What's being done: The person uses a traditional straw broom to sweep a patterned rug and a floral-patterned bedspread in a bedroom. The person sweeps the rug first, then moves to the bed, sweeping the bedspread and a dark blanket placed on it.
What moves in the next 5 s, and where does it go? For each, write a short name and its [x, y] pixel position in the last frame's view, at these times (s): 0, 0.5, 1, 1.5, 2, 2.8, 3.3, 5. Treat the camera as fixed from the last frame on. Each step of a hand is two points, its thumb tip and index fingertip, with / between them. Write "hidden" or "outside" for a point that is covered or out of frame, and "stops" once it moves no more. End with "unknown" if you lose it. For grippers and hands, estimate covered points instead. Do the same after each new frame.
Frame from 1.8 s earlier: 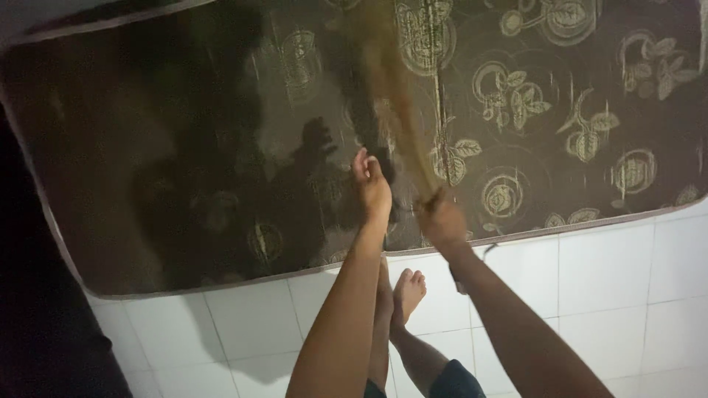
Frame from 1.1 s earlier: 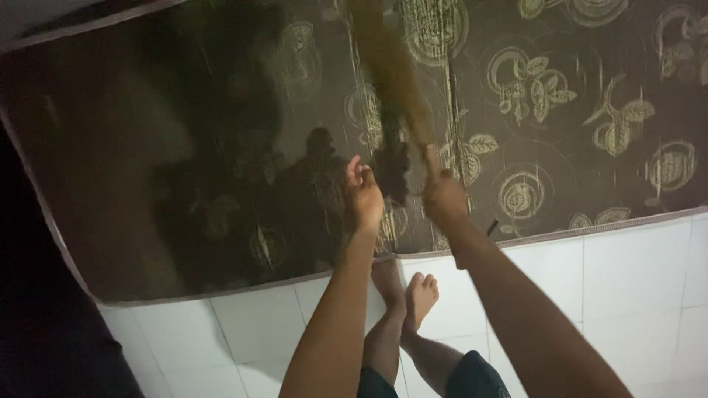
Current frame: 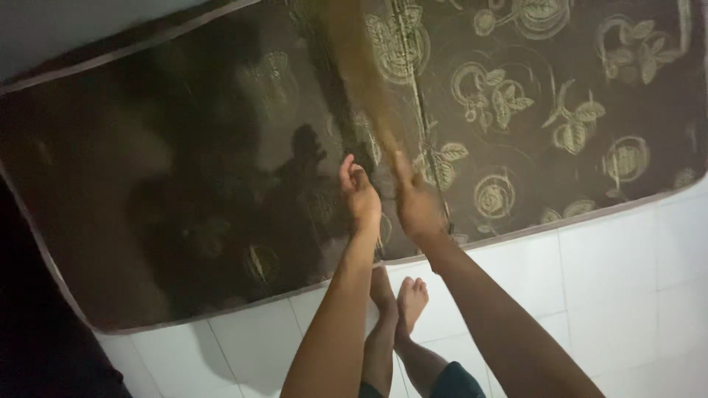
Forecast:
straw hand broom: [388, 133] [469, 129] [447, 159] [452, 207] [467, 225] [555, 296] [523, 207] [524, 111]
left hand: [358, 171]/[353, 158] [346, 179]/[346, 167] [351, 191]/[347, 181] [394, 198]/[390, 186] [433, 216]/[427, 205] [469, 233]/[463, 221] [478, 214]/[472, 199] [449, 139]/[444, 128]
right hand: [404, 195]/[402, 157] [455, 191]/[456, 156] [441, 216]/[449, 179] [460, 252]/[460, 231] [470, 273]/[477, 240] [531, 334]/[542, 319] [507, 258]/[528, 229] [521, 154]/[528, 126]

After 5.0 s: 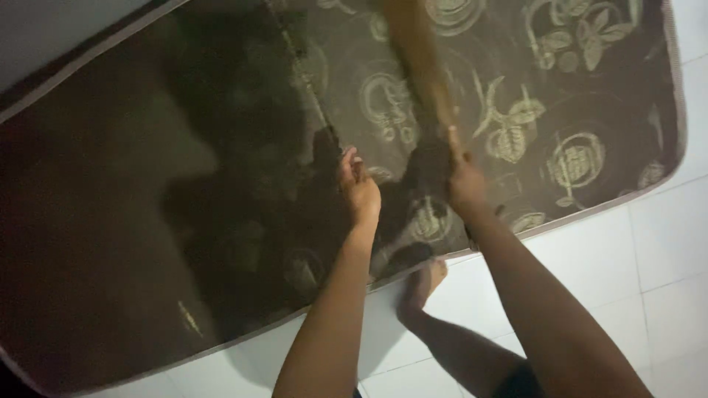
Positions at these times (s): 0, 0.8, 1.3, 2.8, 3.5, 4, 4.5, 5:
straw hand broom: [445, 116] [435, 145] [604, 221] [222, 214] [235, 213] [286, 234] [323, 257] [261, 305]
left hand: [356, 163]/[352, 150] [413, 163]/[408, 154] [411, 195]/[409, 184] [253, 237]/[259, 241] [274, 236]/[267, 231] [298, 268]/[301, 266] [338, 303]/[335, 295] [305, 345]/[290, 338]
right hand: [449, 165]/[452, 132] [456, 222]/[458, 184] [563, 254]/[572, 257] [252, 258]/[270, 223] [260, 274]/[273, 237] [271, 289]/[281, 250] [309, 327]/[316, 288] [313, 342]/[314, 306]

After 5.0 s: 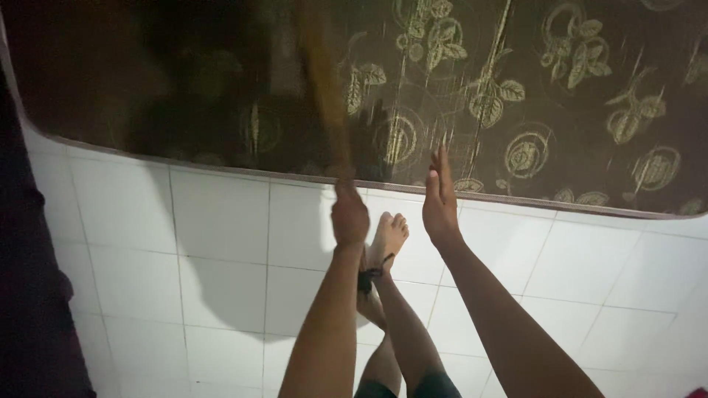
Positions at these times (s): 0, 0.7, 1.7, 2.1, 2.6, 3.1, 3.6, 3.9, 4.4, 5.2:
straw hand broom: [338, 144] [332, 188] [344, 240] [332, 255] [267, 265] [335, 197] [356, 166] [269, 173] [293, 147] [217, 112]
left hand: [362, 200]/[345, 190] [342, 231]/[336, 227] [341, 276]/[339, 274] [333, 292]/[328, 281] [295, 287]/[291, 283] [344, 231]/[336, 224] [349, 205]/[349, 197] [292, 200]/[291, 199] [303, 185]/[302, 182] [248, 149]/[242, 149]
right hand: [435, 171]/[445, 144] [396, 208]/[403, 183] [382, 285]/[389, 257] [353, 291]/[357, 262] [354, 265]/[355, 237] [380, 213]/[383, 185] [373, 189]/[375, 163] [360, 172]/[363, 144] [339, 143]/[346, 114] [299, 88]/[309, 58]

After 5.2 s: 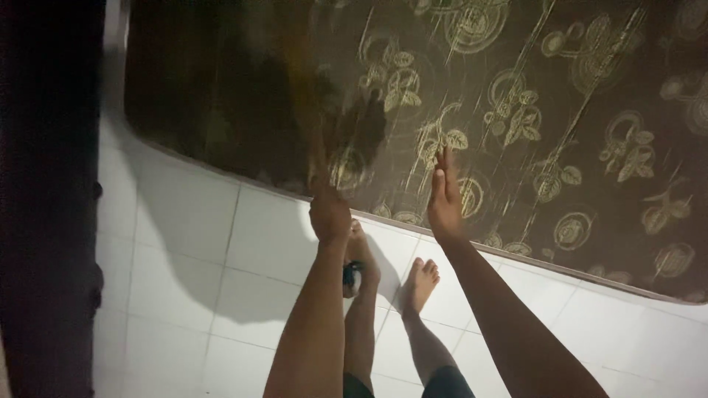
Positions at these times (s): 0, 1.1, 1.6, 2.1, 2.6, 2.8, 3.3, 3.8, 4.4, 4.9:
straw hand broom: [314, 149] [430, 74] [415, 53] [358, 39] [350, 67] [335, 77] [318, 131] [326, 169] [326, 220] [360, 233]
left hand: [337, 189]/[328, 185] [419, 109]/[414, 105] [412, 91]/[405, 101] [375, 63]/[370, 69] [353, 103]/[351, 109] [348, 112]/[340, 115] [335, 154]/[341, 158] [347, 207]/[342, 204] [340, 245]/[338, 242] [359, 265]/[357, 257]
right hand: [439, 168]/[448, 141] [484, 95]/[494, 74] [488, 88]/[495, 66] [486, 80]/[493, 61] [472, 72]/[480, 52] [452, 75]/[459, 53] [431, 110]/[433, 85] [409, 146]/[410, 118] [392, 209]/[391, 180] [388, 248]/[387, 221]

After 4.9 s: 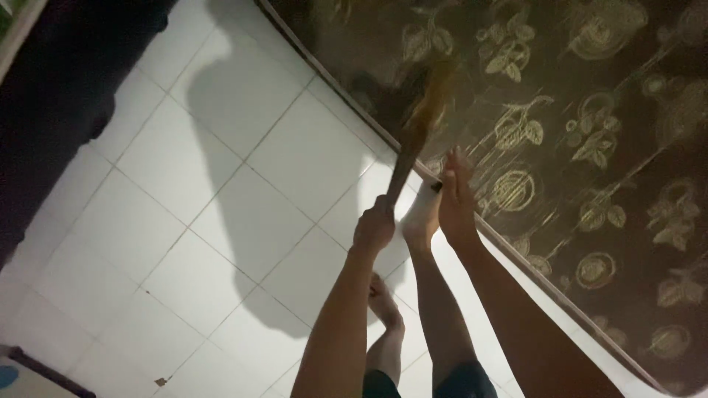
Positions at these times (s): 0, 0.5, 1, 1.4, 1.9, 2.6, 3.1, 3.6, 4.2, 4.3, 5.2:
straw hand broom: [399, 177] [351, 181] [329, 208] [375, 171] [388, 112] [369, 74] [303, 81] [270, 80] [293, 44] [289, 35] outside
left hand: [386, 206]/[382, 202] [354, 231]/[350, 219] [334, 228]/[331, 226] [366, 207]/[365, 191] [380, 160]/[381, 147] [366, 110]/[357, 108] [314, 118]/[310, 117] [294, 138]/[283, 126] [296, 89]/[289, 82] [295, 83]/[289, 74] [366, 25]/[365, 32]
right hand: [452, 173]/[460, 149] [428, 206]/[434, 184] [433, 201]/[441, 176] [409, 203]/[416, 189] [461, 124]/[465, 99] [470, 71]/[472, 46] [400, 46]/[405, 25] [367, 24]/[375, 9] [408, 19]/[420, 3] [413, 17]/[426, 4] outside

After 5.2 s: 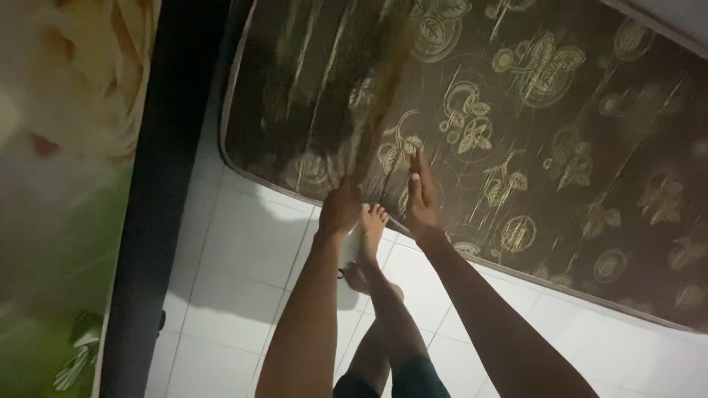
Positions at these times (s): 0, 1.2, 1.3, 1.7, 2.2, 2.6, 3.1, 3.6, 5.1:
straw hand broom: [367, 144] [355, 113] [397, 116] [300, 97] [346, 76] [409, 49] [324, 49] [299, 54] [162, 133]
left hand: [355, 191]/[355, 188] [357, 148]/[354, 152] [381, 154]/[377, 153] [317, 128]/[317, 137] [360, 122]/[351, 120] [389, 86]/[388, 94] [326, 83]/[322, 87] [319, 81]/[314, 91] [202, 183]/[214, 198]
right hand: [417, 173]/[421, 145] [438, 126]/[443, 100] [441, 120]/[447, 93] [453, 97]/[456, 78] [459, 76]/[464, 53] [456, 61]/[459, 38] [439, 63]/[442, 39] [431, 36]/[435, 15] [204, 223]/[277, 51]

